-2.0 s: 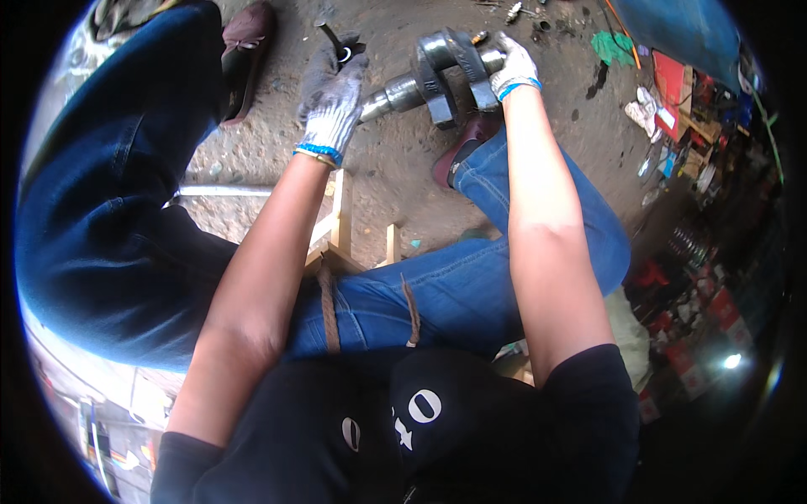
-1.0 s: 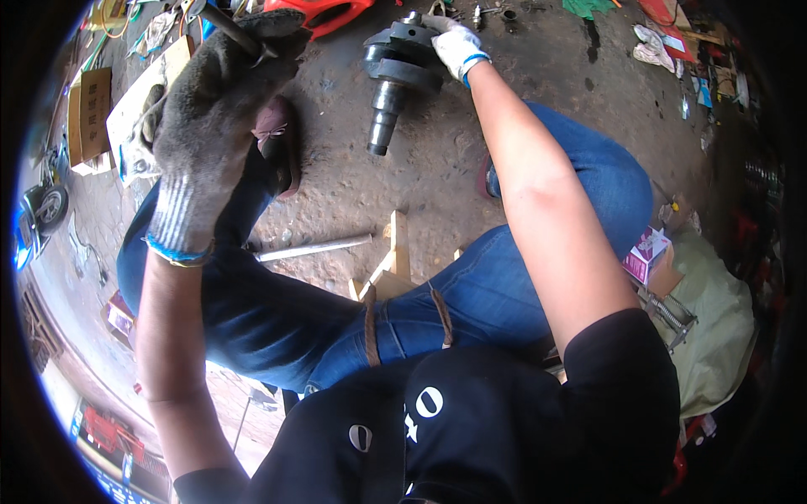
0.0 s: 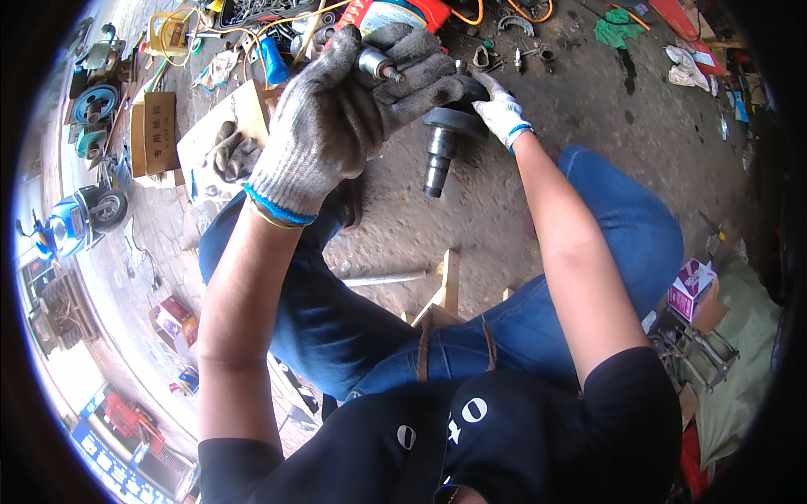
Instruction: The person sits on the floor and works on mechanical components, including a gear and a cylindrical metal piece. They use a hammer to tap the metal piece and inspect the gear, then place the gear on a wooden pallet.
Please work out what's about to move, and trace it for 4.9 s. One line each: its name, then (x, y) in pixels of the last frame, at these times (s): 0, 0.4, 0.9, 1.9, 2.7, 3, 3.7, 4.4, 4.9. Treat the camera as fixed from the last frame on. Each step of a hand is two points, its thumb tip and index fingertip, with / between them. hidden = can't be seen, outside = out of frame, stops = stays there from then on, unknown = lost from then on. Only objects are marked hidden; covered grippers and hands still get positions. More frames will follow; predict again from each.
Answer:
steel crankshaft: (454, 121) (457, 124) (456, 118) (442, 162) (435, 211) (434, 217) (443, 211) (447, 210) (439, 212)
metal punch with cylindrical sleeve: (373, 62) (380, 78) (302, 76) hidden (366, 225) (380, 228) (412, 228) (422, 214) (433, 222)
left hand: (346, 27)/(398, 35) (354, 40)/(403, 39) (349, 96)/(359, 78) (299, 90)/(307, 54) (400, 233)/(390, 213) (410, 239)/(400, 220) (420, 236)/(417, 223) (436, 236)/(418, 206) (436, 237)/(422, 207)
right hand: (476, 103)/(476, 73) (480, 97)/(475, 76) (452, 69)/(460, 67) (440, 116)/(442, 99) (428, 220)/(418, 202) (417, 230)/(408, 213) (430, 215)/(419, 196) (431, 228)/(421, 203) (438, 237)/(433, 224)

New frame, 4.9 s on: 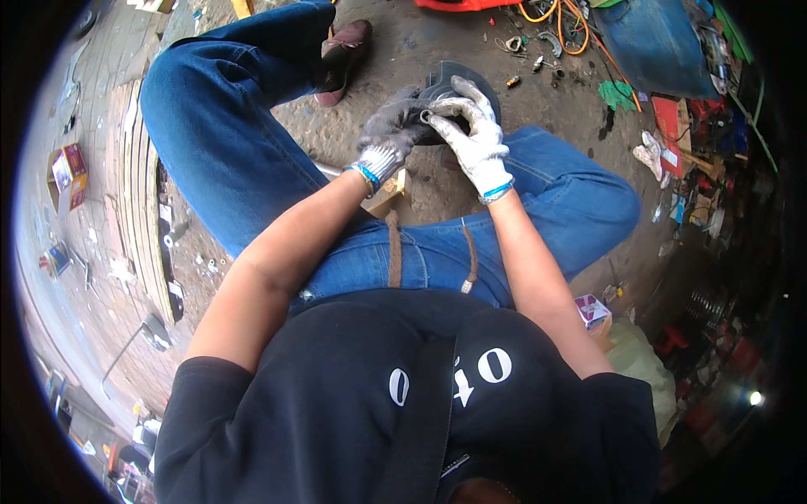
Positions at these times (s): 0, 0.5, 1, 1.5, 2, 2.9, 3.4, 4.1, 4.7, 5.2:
steel crankshaft: (450, 101) (451, 105) (447, 104) (450, 101) (454, 102) (443, 103) (451, 98) (447, 105) (454, 92) (499, 84)
metal punch with cylindrical sleeve: (425, 116) (427, 120) (432, 121) (410, 126) (384, 118) (341, 110) (336, 106) (356, 107) (365, 111) hidden
left hand: (421, 130)/(423, 99) (425, 130)/(427, 97) (436, 139)/(434, 98) (417, 134)/(422, 112) (397, 131)/(409, 102) (377, 125)/(372, 102) (365, 113)/(368, 104) (378, 109)/(382, 116) (391, 109)/(392, 110) (463, 70)/(466, 65)
right hand: (435, 122)/(438, 107) (440, 123)/(442, 110) (443, 124)/(445, 108) (451, 108)/(453, 85) (447, 105)/(445, 81) (447, 98)/(446, 76) (437, 103)/(445, 79) (430, 113)/(439, 95) (451, 94)/(458, 82) (477, 108)/(489, 109)

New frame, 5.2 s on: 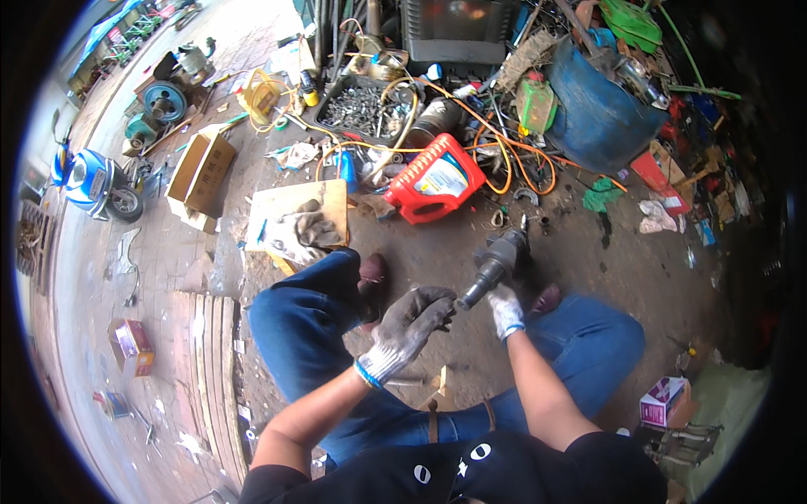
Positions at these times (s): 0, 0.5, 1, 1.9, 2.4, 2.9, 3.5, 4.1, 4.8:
steel crankshaft: (498, 262) (485, 276) (473, 250) (499, 245) (515, 211) (504, 209) (496, 201) (499, 197) (504, 194)
left hand: (442, 306)/(447, 294) (468, 208)/(469, 207) (505, 209)/(500, 205) (506, 210)/(506, 208) (518, 208)/(512, 203) (508, 220)/(507, 217) (511, 218)/(509, 221) (522, 230)/(519, 222) (522, 216)/(524, 217)
right hand: (488, 293)/(499, 286) (450, 320)/(454, 315) (428, 284)/(429, 282) (483, 253)/(480, 255) (516, 196)/(511, 198) (507, 168)/(495, 170) (504, 160)/(500, 148) (507, 154)/(498, 147) (592, 265)/(595, 259)

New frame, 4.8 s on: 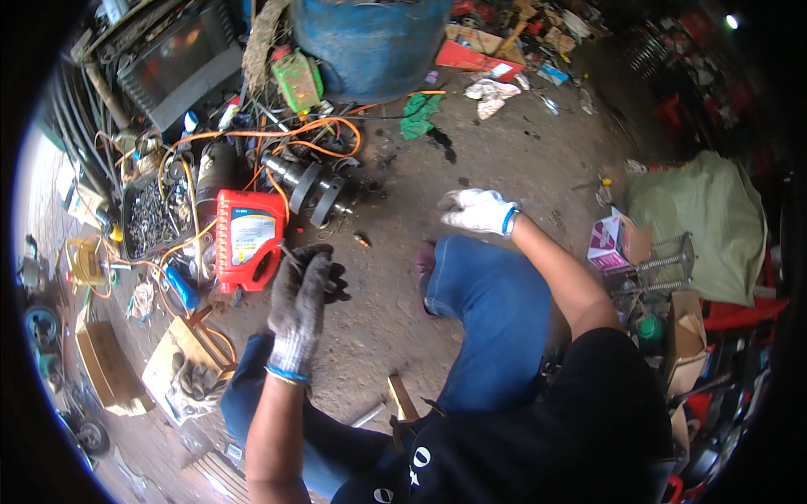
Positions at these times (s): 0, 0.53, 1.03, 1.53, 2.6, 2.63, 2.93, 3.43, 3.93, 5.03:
metal punch with cylindrical sleeve: (293, 260) (288, 299) hidden hidden hidden hidden hidden hidden hidden outside
left hand: (319, 260)/(326, 250) (321, 304)/(316, 285) (319, 297)/(313, 283) (342, 366)/(345, 353) outside outside outside outside outside outside
right hand: (443, 216)/(444, 201) (391, 309)/(386, 289) (385, 316)/(382, 302) (479, 272)/(473, 267) (624, 132)/(628, 134) (622, 122)/(627, 124) (600, 81)/(604, 86) (531, 36)/(531, 37) outside/(486, 6) outside

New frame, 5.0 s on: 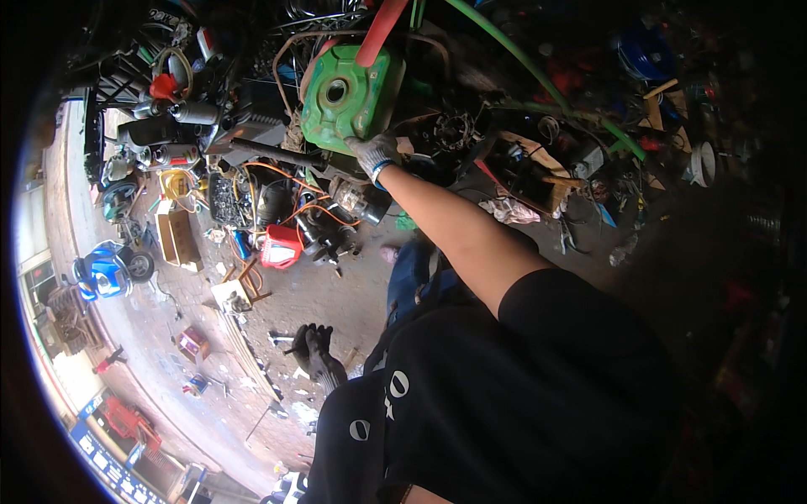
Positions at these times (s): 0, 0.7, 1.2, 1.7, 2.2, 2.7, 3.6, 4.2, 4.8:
metal punch with cylindrical sleeve: (295, 349) (300, 304) (329, 264) (305, 133) (321, 137) (312, 137) (311, 137) (324, 143) (347, 121)
rusty flywheel gear: hidden hidden hidden hidden hidden hidden (442, 97) (430, 98) (469, 104)
green fuel tank: (351, 97) (349, 102) (349, 102) (353, 100) (348, 97) (336, 99) (320, 104) (316, 119) (330, 123)
left hand: (309, 334)/(304, 329) (313, 294)/(307, 285) (345, 248)/(339, 242) (325, 117)/(321, 112) (338, 121)/(332, 116) (330, 126)/(325, 120) (329, 123)/(327, 119) (341, 134)/(342, 131) (363, 114)/(362, 111)
right hand: (340, 139)/(386, 131) (417, 112)/(441, 75) (418, 116)/(420, 109) (407, 122)/(413, 103) (418, 94)/(411, 82) (427, 93)/(430, 87) (445, 87)/(434, 81) (436, 87)/(429, 86) (491, 89)/(485, 88)

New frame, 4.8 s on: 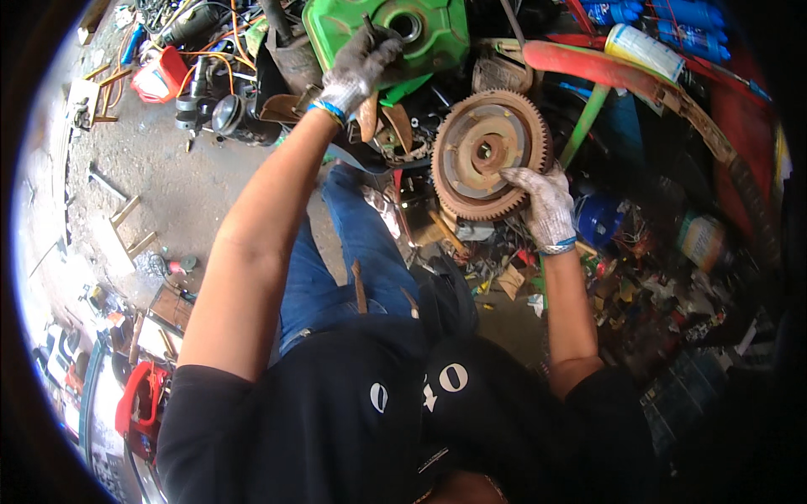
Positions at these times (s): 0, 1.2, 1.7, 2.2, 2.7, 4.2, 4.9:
metal punch with cylindrical sleeve: (371, 30) hidden hidden hidden hidden (55, 264) (54, 277)
rusty flywheel gear: (490, 154) (180, 317) (117, 264) (75, 211) (64, 183) (86, 190) (88, 188)
green fuel tank: (388, 31) (141, 248) (141, 248) hidden hidden hidden hidden
left hand: (394, 44)/(394, 37) (211, 348)/(211, 344) (204, 351)/(205, 347) (170, 332)/(172, 329) (110, 326)/(111, 324) (53, 260)/(55, 256) (53, 282)/(51, 275)
right hand: (524, 171)/(517, 160) (192, 321)/(172, 316) (117, 269)/(108, 248) (73, 219)/(66, 191) (60, 191)/(62, 167) (84, 195)/(83, 171) (86, 193)/(84, 177)

